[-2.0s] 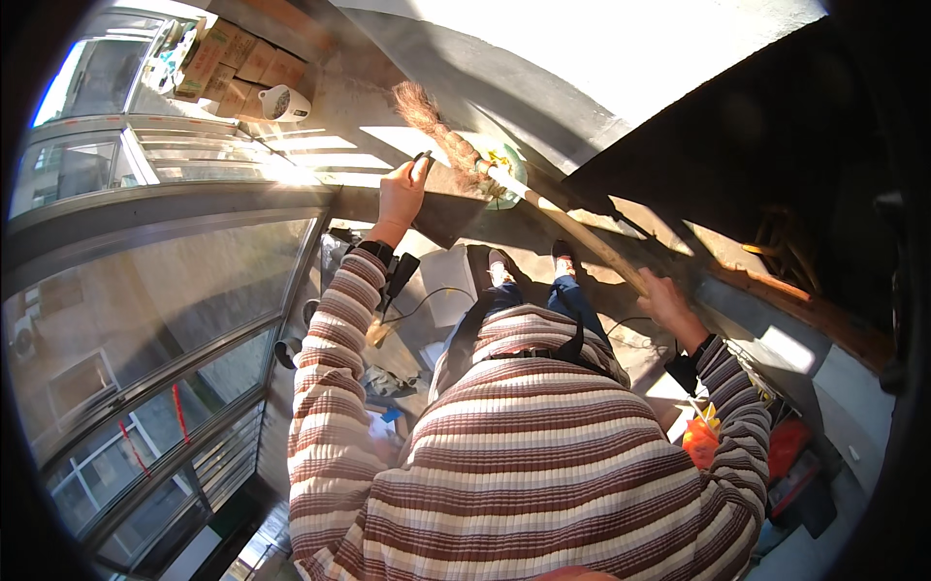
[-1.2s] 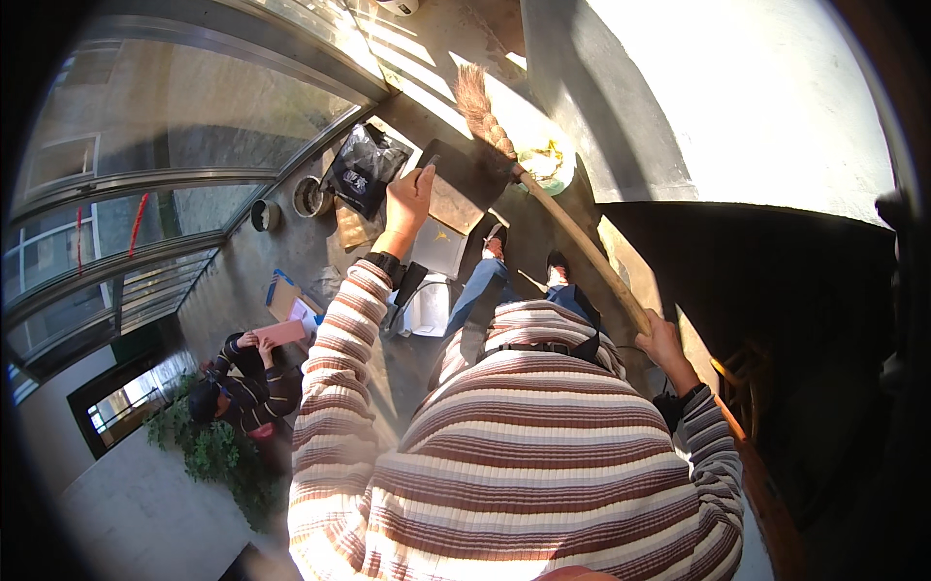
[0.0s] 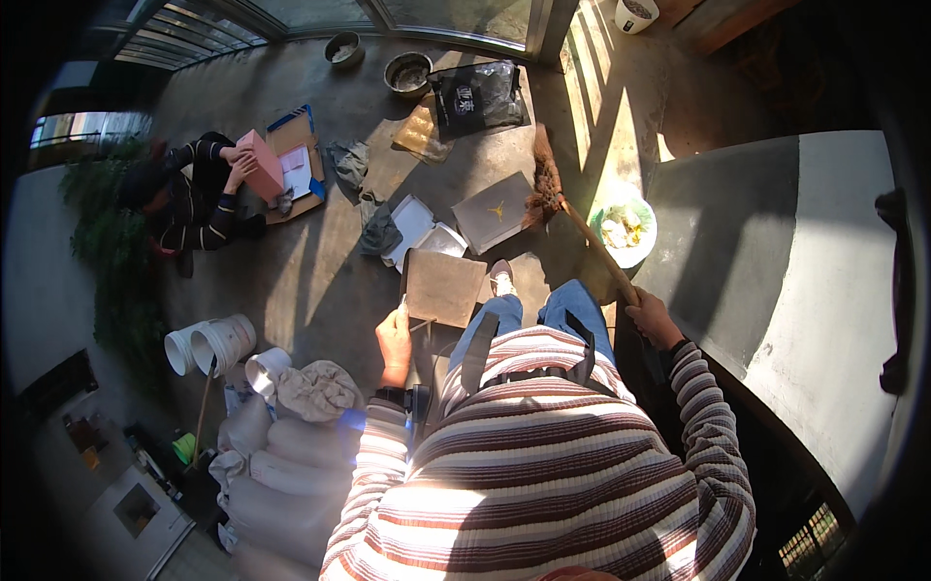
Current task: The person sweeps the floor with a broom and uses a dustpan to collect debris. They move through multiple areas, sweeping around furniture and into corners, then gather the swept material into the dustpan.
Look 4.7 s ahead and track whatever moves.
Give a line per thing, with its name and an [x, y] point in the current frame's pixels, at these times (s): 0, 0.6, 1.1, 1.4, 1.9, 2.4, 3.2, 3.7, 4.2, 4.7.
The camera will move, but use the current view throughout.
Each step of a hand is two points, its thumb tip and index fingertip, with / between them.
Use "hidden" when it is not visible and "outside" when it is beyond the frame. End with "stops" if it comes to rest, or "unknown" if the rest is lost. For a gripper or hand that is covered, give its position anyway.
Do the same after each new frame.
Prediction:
wooden-handled broom: [577, 221] [537, 121] [495, 44] [469, 26] [391, 19] [302, 10] [218, 35] [179, 50] [154, 65] [136, 76]
long-handled metal dustpan: [442, 288] [436, 142] [390, 1] outside [264, 7] [197, 33] [150, 54] [131, 73] [117, 84] [108, 99]
left hand: [402, 304]/[405, 324] [399, 175]/[392, 207] [335, 23]/[332, 48] outside/[307, 10] [244, 12]/[251, 25] [197, 26]/[205, 34] [139, 68]/[143, 73] [122, 84]/[127, 87] [107, 100]/[109, 101] [101, 111]/[103, 113]
right hand: [631, 312]/[629, 291] [652, 233]/[643, 199] [643, 91]/[622, 73] [615, 62]/[587, 44] [496, 11]/[484, 8] outside outside [200, 19]/[202, 18] [170, 42]/[171, 41] [146, 57]/[147, 57]

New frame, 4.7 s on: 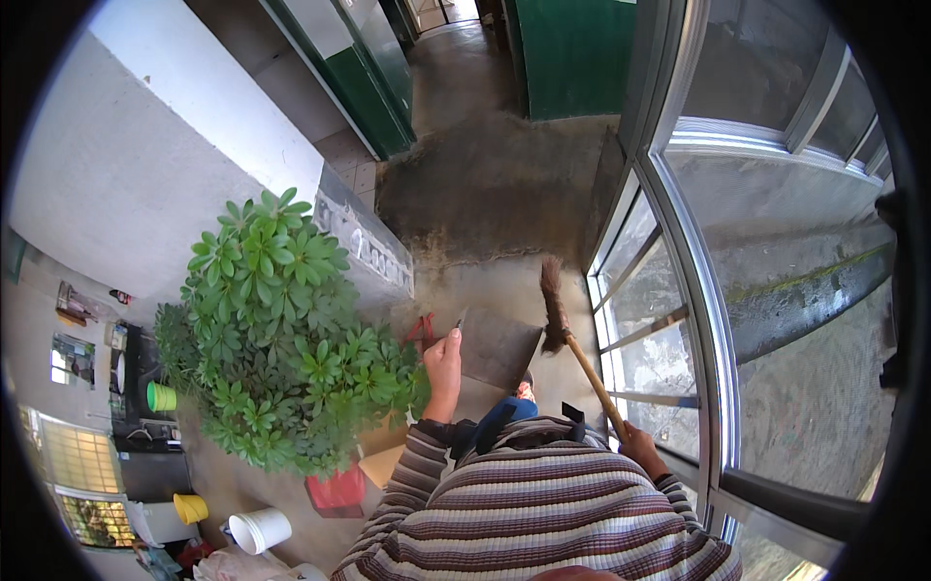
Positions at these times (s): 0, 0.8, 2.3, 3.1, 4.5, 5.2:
wooden-handled broom: [576, 349] [524, 169] [338, 95] [279, 127] [231, 178] [267, 167]
long-handled metal dustpan: [498, 349] [445, 146] [322, 127] [270, 142] [263, 183] [272, 180]
left hand: [453, 333]/[449, 356] [398, 150]/[402, 164] [284, 141]/[289, 144] [254, 156]/[257, 156] [263, 176]/[267, 172] [275, 175]/[281, 173]
right hand: [621, 444]/[623, 422] [578, 223]/[576, 211] [351, 93]/[354, 93] [289, 122]/[292, 124] [245, 169]/[243, 172] [285, 138]/[285, 144]

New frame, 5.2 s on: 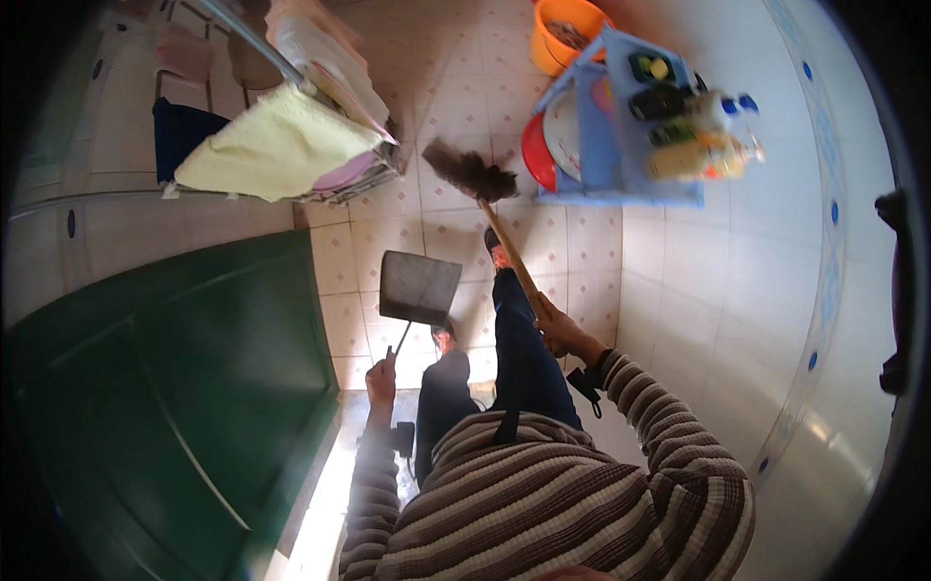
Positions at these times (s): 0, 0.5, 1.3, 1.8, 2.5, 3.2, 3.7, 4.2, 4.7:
wooden-handled broom: [495, 222] [538, 351] [583, 342] [626, 381] [603, 410] [539, 398] [549, 350] [493, 382] [427, 310]
long-handled metal dustpan: [419, 288] [417, 320] [473, 311] [484, 317] [482, 323] [460, 330] [430, 355] [410, 408] [391, 399]
left hand: [390, 353]/[392, 372] [385, 356]/[379, 371] [408, 344]/[397, 364] [425, 338]/[407, 352] [421, 330]/[399, 344] [412, 345]/[391, 356] [381, 398]/[375, 414] [381, 449]/[379, 453] [376, 448]/[378, 448]
right hand: [536, 325]/[541, 293] [566, 431]/[570, 406] [556, 421]/[569, 400] [599, 440]/[607, 424] [557, 463]/[571, 451] [511, 477]/[525, 457] [514, 418]/[535, 393] [526, 455]/[530, 423] [426, 360]/[430, 347]

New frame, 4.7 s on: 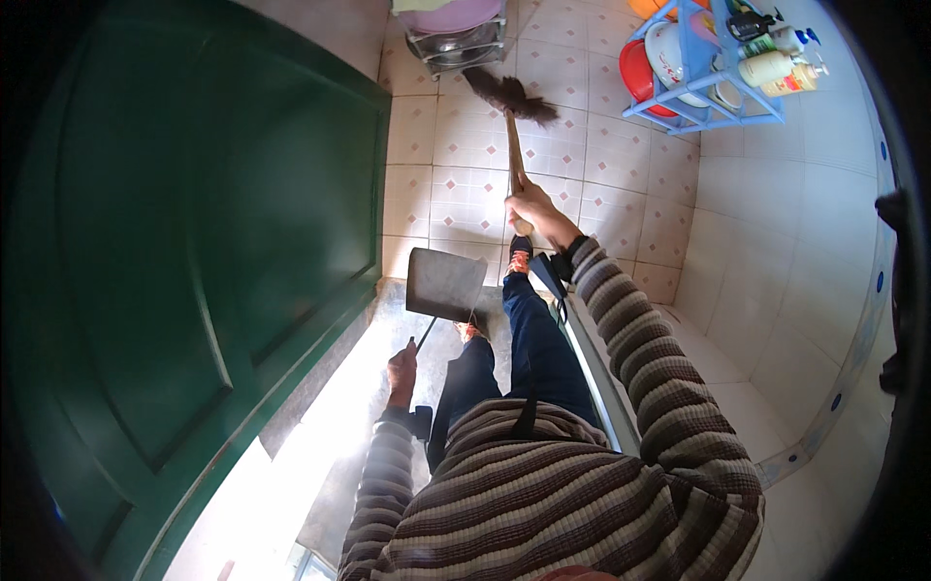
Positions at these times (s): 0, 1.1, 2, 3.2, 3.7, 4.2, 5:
wooden-handled broom: [514, 138] [389, 234] [513, 302] [433, 362] [409, 358] [403, 393] [486, 375]
long-handled metal dustpan: [444, 285] [361, 335] [379, 362] [385, 368] [379, 372] [372, 380] [382, 408]
left hand: [411, 350]/[414, 352] [354, 377]/[362, 386] [351, 406]/[355, 416] [377, 398]/[379, 405] [372, 404]/[375, 410] [363, 404]/[369, 413] [364, 437]/[364, 443]
right hand: [505, 202]/[510, 191] [439, 313]/[438, 273] [496, 361]/[500, 346] [469, 448]/[474, 417] [465, 439]/[464, 403] [450, 467]/[449, 437] [486, 431]/[503, 403]

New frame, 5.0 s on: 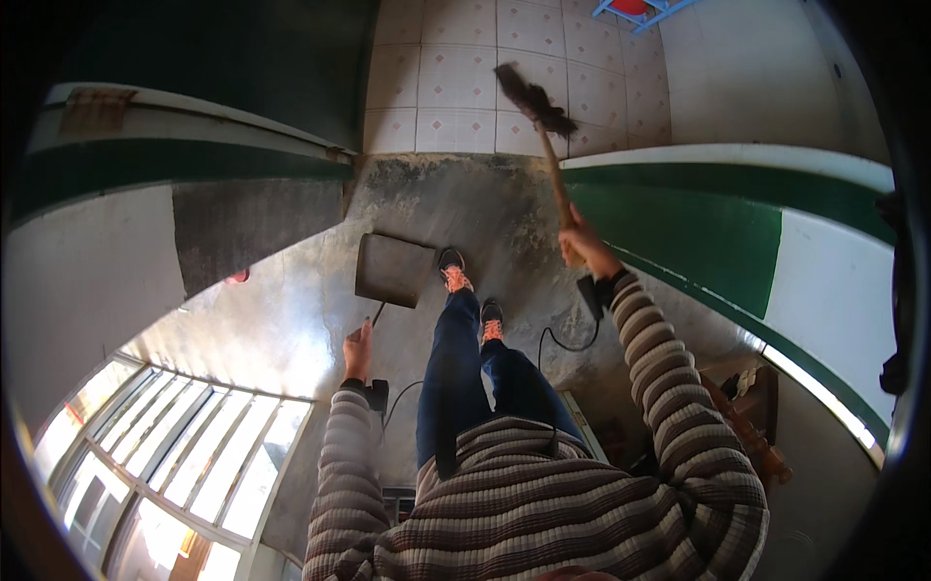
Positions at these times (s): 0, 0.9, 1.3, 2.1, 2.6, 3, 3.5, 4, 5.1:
wooden-handled broom: [548, 153] [445, 278] [459, 359] [439, 428] [350, 365] [387, 412] [425, 419] [405, 486] [327, 445]
long-handled metal dustpan: [393, 270] [403, 350] [397, 362] [388, 361] [384, 398] [393, 431] [428, 467] [439, 478] [441, 454]
left hand: [368, 321]/[367, 338] [383, 392]/[382, 397] [383, 397]/[382, 401] [382, 402]/[378, 406] [392, 445]/[394, 450] [412, 470]/[421, 472] [443, 500]/[454, 499] [464, 499]/[475, 495] [496, 479]/[511, 477]
right hand: [562, 236]/[571, 203] [504, 361]/[495, 322] [541, 432]/[527, 403] [526, 509]/[518, 476] [419, 413]/[402, 377] [474, 448]/[453, 423] [506, 450]/[501, 434] [453, 491]/[451, 479] [377, 444]/[351, 430]

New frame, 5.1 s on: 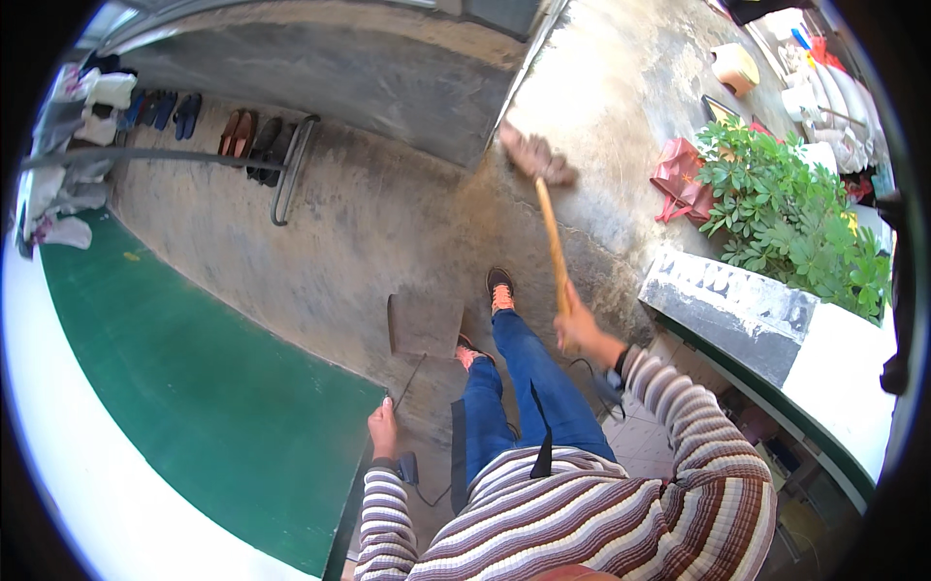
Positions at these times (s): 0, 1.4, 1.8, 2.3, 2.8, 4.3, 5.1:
wooden-handled broom: [548, 215] [410, 340] [427, 336] [324, 422] [277, 350] [416, 534] [363, 544]
long-handled metal dustpan: [425, 324] [409, 407] [421, 426] [413, 428] [397, 417] [456, 537] [407, 538]
left hand: [387, 400]/[389, 420] [430, 460]/[445, 468] [448, 465]/[461, 471] [441, 462]/[456, 465] [430, 453]/[448, 456] [472, 552]/[486, 548] [427, 550]/[438, 547]
right hand: [558, 323]/[570, 283] [530, 363]/[498, 325] [481, 383]/[484, 382] [394, 443]/[391, 432] [333, 362]/[311, 337] [431, 539]/[432, 539] [391, 552]/[394, 551]

